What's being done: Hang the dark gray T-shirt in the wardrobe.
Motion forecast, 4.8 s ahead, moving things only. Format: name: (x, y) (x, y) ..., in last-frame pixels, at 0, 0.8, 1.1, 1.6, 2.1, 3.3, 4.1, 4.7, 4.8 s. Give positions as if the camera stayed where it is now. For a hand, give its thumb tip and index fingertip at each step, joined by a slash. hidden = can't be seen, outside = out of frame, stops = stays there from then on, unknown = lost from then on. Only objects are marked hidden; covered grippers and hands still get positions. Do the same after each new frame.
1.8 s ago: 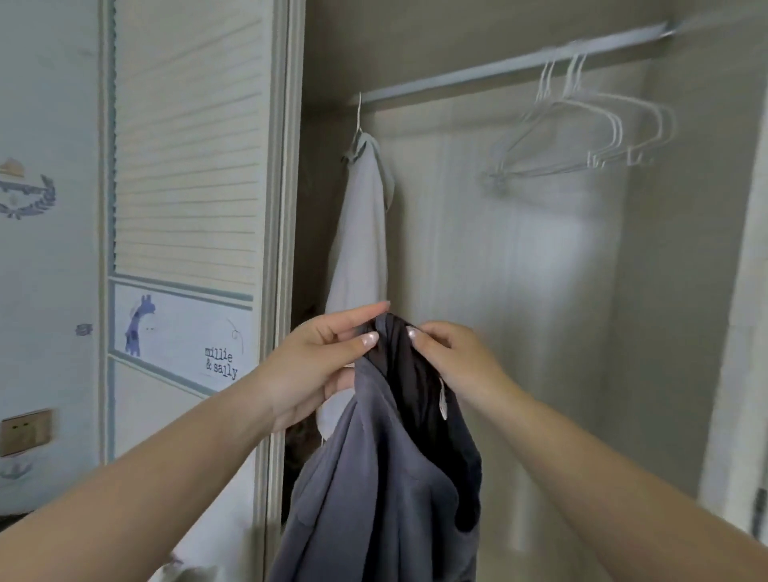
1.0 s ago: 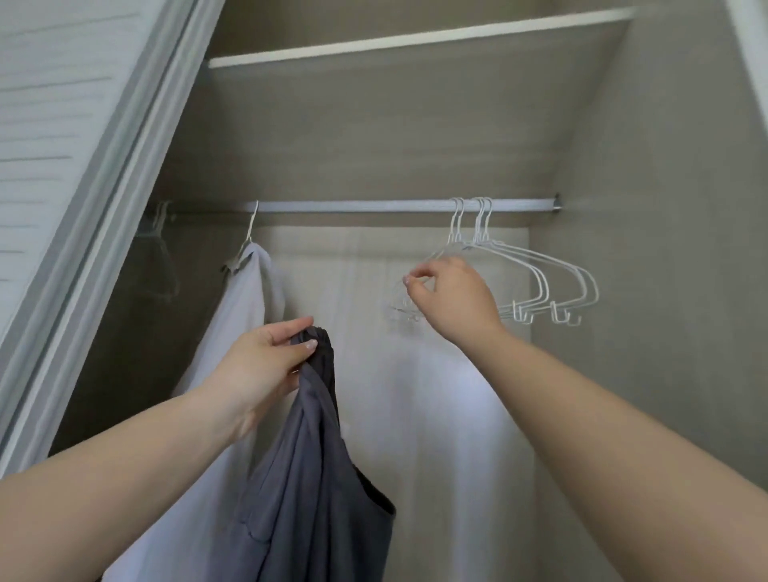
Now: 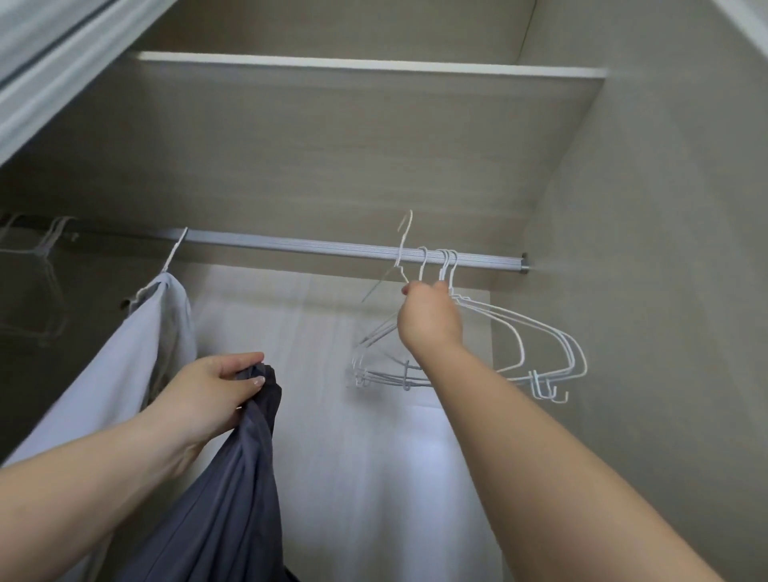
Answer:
dark gray T-shirt: (222, 510) outside outside hidden hidden hidden hidden hidden hidden
white wire hanger: (406, 330) (269, 477) outside outside outside outside outside hidden hidden
left hand: (260, 382)/(266, 357) (86, 498)/(111, 446) outside outside outside (74, 579)/outside outside outside outside
right hand: (423, 311)/(411, 289) (408, 416)/(429, 425) (469, 508)/(521, 513) (468, 539)/(525, 539) (475, 573)/(535, 569) unknown

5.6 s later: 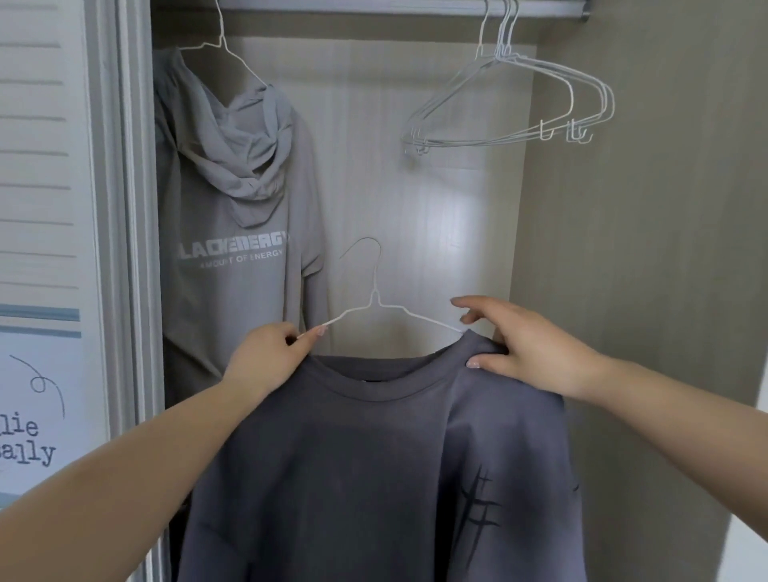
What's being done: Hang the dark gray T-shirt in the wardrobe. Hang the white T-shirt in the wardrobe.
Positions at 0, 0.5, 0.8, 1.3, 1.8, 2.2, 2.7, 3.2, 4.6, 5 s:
dark gray T-shirt: (390, 474) (375, 456) (385, 390) (348, 246) (286, 167) (264, 142) (243, 164) (255, 202) hidden hidden
white wire hanger: (378, 358) (361, 326) (370, 275) (355, 155) (314, 99) (283, 51) (259, 78) (268, 78) hidden hidden
left hand: (320, 324)/(290, 355) (310, 285)/(294, 302) (352, 247)/(341, 248) (356, 133)/(369, 132) (284, 89)/(302, 91) (234, 45)/(250, 40) (227, 77)/(235, 65) (227, 92)/(204, 51) unknown
right hand: (466, 361)/(447, 307) (428, 318)/(421, 322) (402, 262)/(395, 263) (335, 128)/(336, 134) (268, 77)/(277, 94) (230, 33)/(245, 46) (221, 57)/(216, 74) (230, 83)/(232, 52) unknown

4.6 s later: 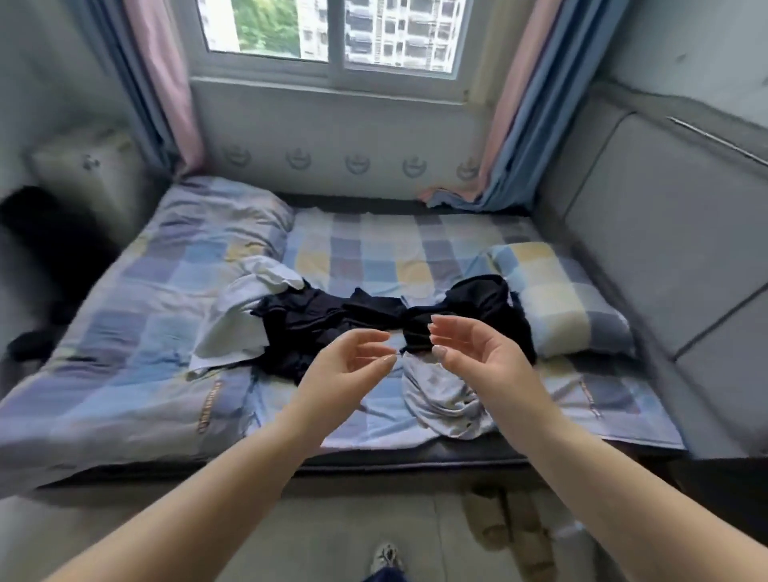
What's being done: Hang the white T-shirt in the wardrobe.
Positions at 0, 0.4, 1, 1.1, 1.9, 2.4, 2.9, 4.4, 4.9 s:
white T-shirt with red lettering: (240, 314) (240, 314) (240, 314) (240, 314) (238, 316) (244, 323) (217, 276) (308, 265) (265, 260)
left hand: (393, 358)/(391, 338) (335, 311)/(332, 299) (257, 284)/(254, 275) (239, 274)/(237, 266) (235, 274)/(230, 272) (248, 285)/(253, 287) (178, 227)/(194, 239) (263, 171)/(279, 196) (282, 177)/(285, 166)
right hand: (430, 350)/(429, 321) (385, 290)/(380, 268) (311, 252)/(304, 239) (294, 242)/(290, 230) (251, 271)/(262, 267) (249, 271)/(271, 270) (209, 249)/(204, 235) (308, 181)/(318, 194) (283, 167)/(287, 182)

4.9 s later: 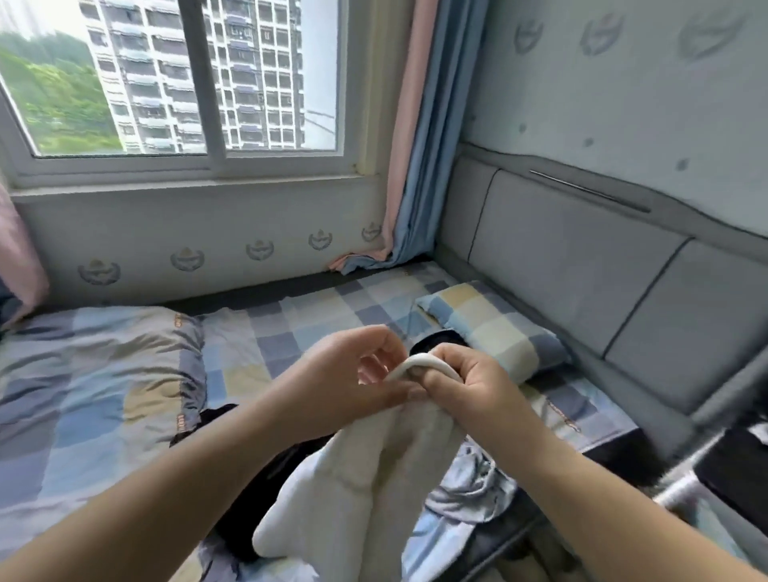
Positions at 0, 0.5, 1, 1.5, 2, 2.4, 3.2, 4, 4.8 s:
white T-shirt with red lettering: (360, 480) outside hidden hidden hidden hidden hidden hidden hidden
left hand: (424, 394)/(410, 371) outside/(744, 535) unknown
right hand: (415, 377)/(414, 389) outside unknown

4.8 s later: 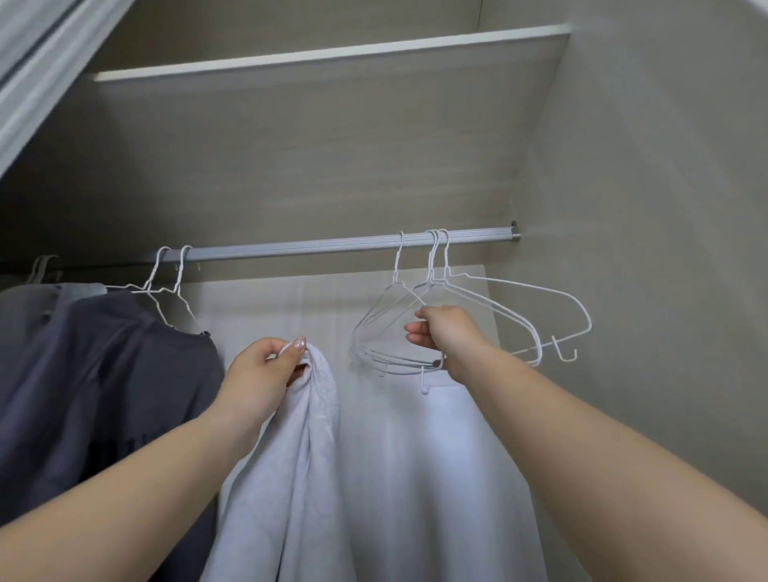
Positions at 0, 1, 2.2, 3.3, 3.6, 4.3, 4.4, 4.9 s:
white T-shirt with red lettering: (288, 480) outside hidden hidden hidden hidden hidden hidden
white wire hanger: (402, 330) (285, 535) hidden hidden hidden hidden hidden hidden
left hand: (300, 336)/(304, 356) (32, 500)/outside unknown
right hand: (424, 311)/(413, 315) (474, 445)/(480, 449) outside unknown

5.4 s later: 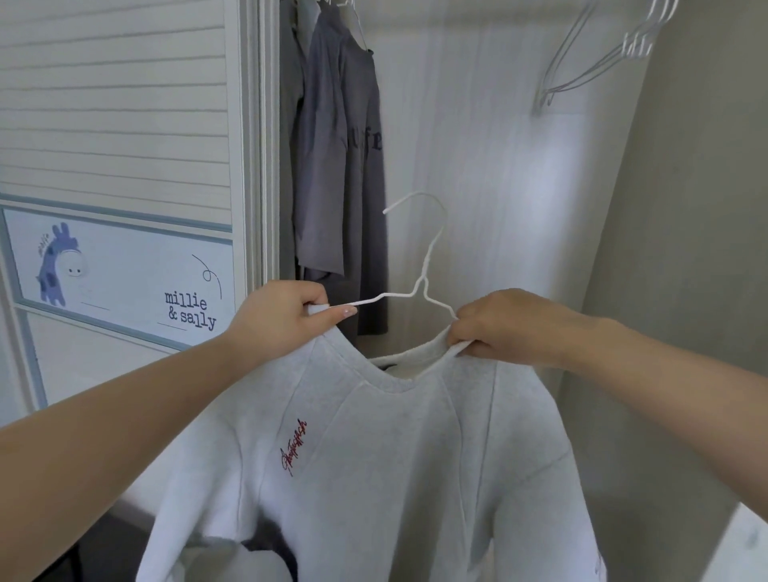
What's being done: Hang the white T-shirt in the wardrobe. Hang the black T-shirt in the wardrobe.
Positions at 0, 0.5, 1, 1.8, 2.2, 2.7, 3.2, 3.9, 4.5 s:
white T-shirt with red lettering: (378, 462) (398, 458) (436, 389) (422, 281) (395, 187) (370, 123) (348, 124) (357, 142) (357, 142)
white wire hanger: (406, 354) (424, 347) (459, 262) (425, 165) (415, 81) (386, 16) (365, 34) (378, 41) hidden
left hand: (351, 305)/(312, 324) (348, 304)/(348, 315) (378, 205)/(383, 223) (427, 158)/(445, 148) (410, 85)/(422, 60) (366, 44)/(374, 27) (341, 53)/(352, 46) (335, 80)/(335, 57) (24, 386)/outside
right hand: (451, 344)/(443, 345) (479, 332)/(468, 327) (542, 282)/(520, 279) (413, 146)/(411, 157) (382, 52)/(389, 67) outside (337, 11)/(336, 29) (316, 24)/outside outside

